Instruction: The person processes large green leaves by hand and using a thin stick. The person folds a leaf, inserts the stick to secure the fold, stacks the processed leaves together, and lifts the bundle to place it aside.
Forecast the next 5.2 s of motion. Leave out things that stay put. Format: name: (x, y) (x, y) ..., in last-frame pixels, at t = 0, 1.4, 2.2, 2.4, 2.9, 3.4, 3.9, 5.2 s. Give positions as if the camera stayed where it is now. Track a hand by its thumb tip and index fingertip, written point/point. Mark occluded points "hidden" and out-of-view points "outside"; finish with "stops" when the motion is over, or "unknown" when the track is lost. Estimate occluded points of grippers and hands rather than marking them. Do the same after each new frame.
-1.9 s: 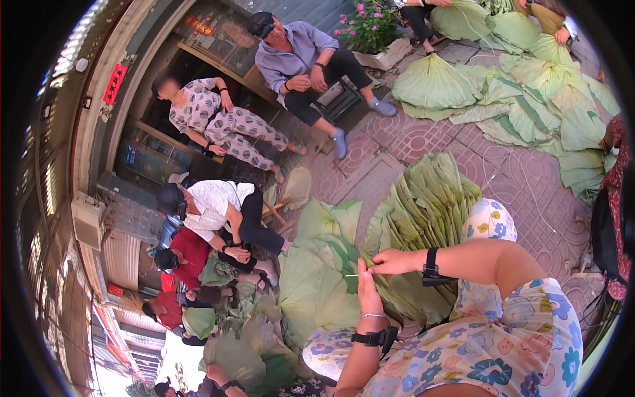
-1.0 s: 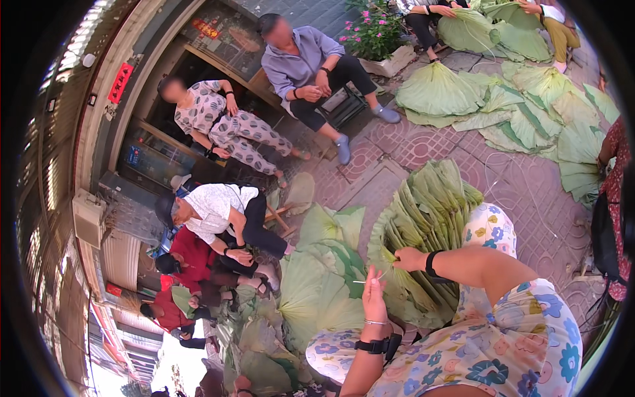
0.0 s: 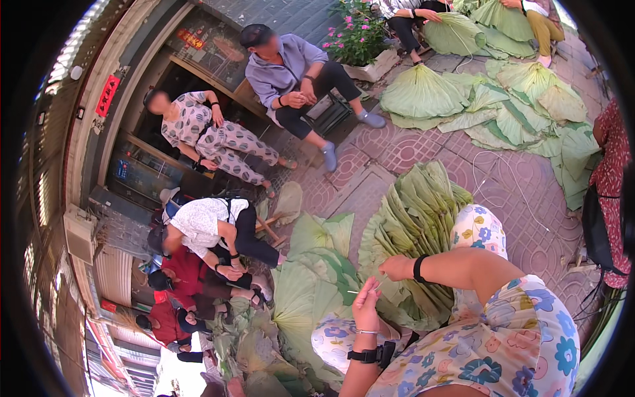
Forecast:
left hand: (373, 291)/(372, 279) (406, 278)/(402, 260) (390, 287)/(389, 263) (385, 291)/(386, 266) (385, 294)/(385, 276) (385, 278)/(377, 273) (387, 279)/(374, 272) (394, 281)/(394, 262)
right hand: (389, 275)/(387, 274) (399, 304)/(397, 303) (406, 284)/(403, 270) (397, 290)/(392, 277) (402, 270)/(403, 257) (396, 293)/(388, 276) (407, 276)/(407, 263) (408, 275)/(409, 262)

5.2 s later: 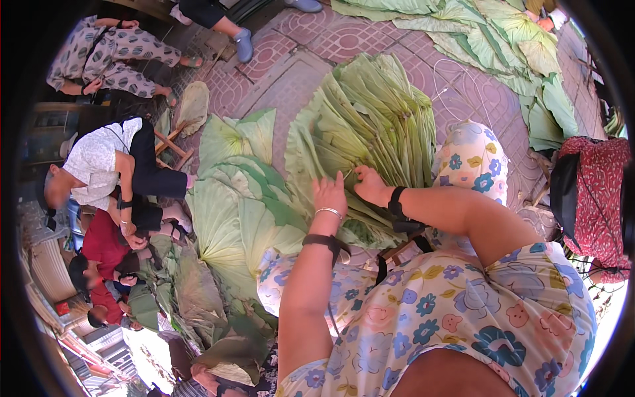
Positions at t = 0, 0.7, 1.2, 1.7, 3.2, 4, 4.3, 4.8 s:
left hand: (340, 195)/(338, 172) (339, 190)/(348, 163) (342, 185)/(349, 168) (340, 185)/(346, 169) (342, 180)/(344, 164) (345, 175)/(346, 167) (344, 163)/(346, 146) (350, 165)/(357, 150)
right hand: (357, 187)/(356, 171) (349, 191)/(345, 177) (358, 197)/(351, 184) (360, 194)/(352, 180) (365, 171)/(369, 151) (374, 164)/(378, 153) (362, 182)/(355, 168) (367, 177)/(359, 165)

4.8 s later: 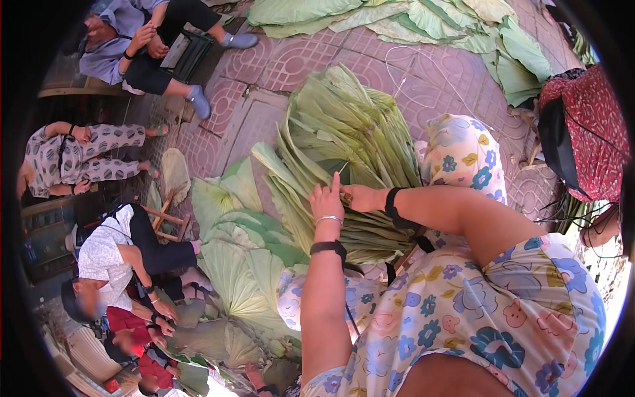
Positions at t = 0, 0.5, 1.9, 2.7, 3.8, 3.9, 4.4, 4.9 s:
left hand: (333, 196)/(335, 178) (330, 197)/(332, 179) (339, 186)/(339, 168) (338, 181)/(340, 160) (340, 176)/(341, 148) (339, 177)/(340, 151) (335, 183)/(334, 159) (339, 159)/(334, 148)
right hand: (352, 201)/(342, 190) (362, 184)/(363, 169) (348, 184)/(343, 169) (358, 175)/(348, 166) (360, 159)/(354, 146) (359, 161)/(351, 150) (357, 151)/(351, 137) (359, 149)/(355, 137)

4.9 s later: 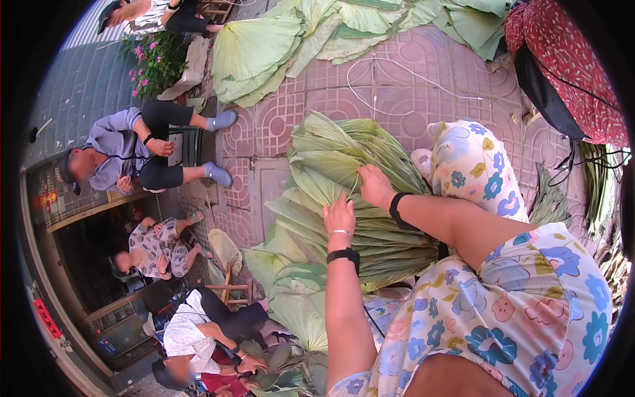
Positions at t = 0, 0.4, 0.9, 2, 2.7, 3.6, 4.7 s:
left hand: (350, 204)/(343, 193) (344, 209)/(339, 188) (344, 211)/(341, 194) (340, 202)/(339, 186) (356, 188)/(349, 176) (348, 181)/(349, 168) (353, 181)/(345, 168)
right hand: (364, 187)/(357, 176) (359, 196)/(350, 191) (369, 172)/(363, 159) (373, 160)/(371, 149) (372, 170)/(369, 161) (364, 181)/(355, 180) (363, 157)/(365, 161)

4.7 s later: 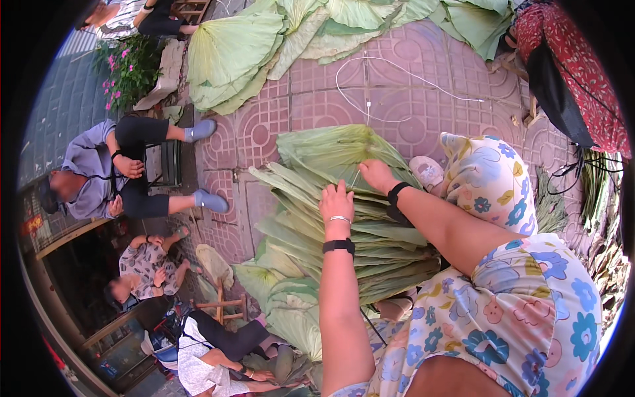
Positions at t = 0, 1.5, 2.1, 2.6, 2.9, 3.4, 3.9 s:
bundle of folded green lotus leaves: (347, 210) (348, 206) (351, 203) (348, 206) (346, 207) (347, 214) (352, 224)
left hand: (352, 194)/(342, 180) (363, 185)/(350, 177) (365, 181)/(354, 170) (364, 183)/(354, 173) (365, 183)/(355, 172) (344, 217)/(326, 204) (353, 299)/(365, 298)
right hand: (361, 166)/(362, 170) (371, 149)/(376, 141) (371, 147)/(374, 143) (366, 155)/(379, 132) (365, 138)/(376, 126) (359, 146)/(357, 153) (363, 139)/(360, 152)

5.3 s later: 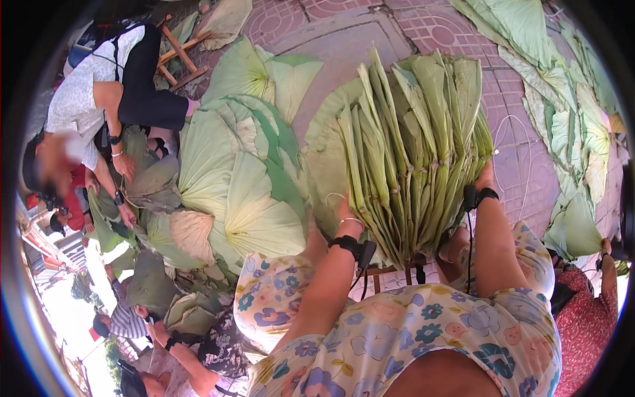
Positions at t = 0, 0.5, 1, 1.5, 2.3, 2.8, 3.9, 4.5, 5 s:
bundle of folded green lotus leaves: (407, 159) (393, 145) (385, 145) outside outside stops
left hand: (342, 192)/(352, 191) (335, 192)/(348, 187) (334, 169)/(349, 163) (253, 15)/(286, 8) (294, 210)/(300, 184) (299, 193)/(293, 177) (307, 209)/(296, 188) (313, 214)/(304, 193) (328, 210)/(320, 196)
right hand: (482, 150)/(468, 147) (485, 153)/(465, 157) (452, 145)/(437, 146) outside (455, 194)/(453, 177) (516, 263)/(509, 240) (516, 216)/(498, 196) (501, 215)/(482, 197) (511, 213)/(492, 194)

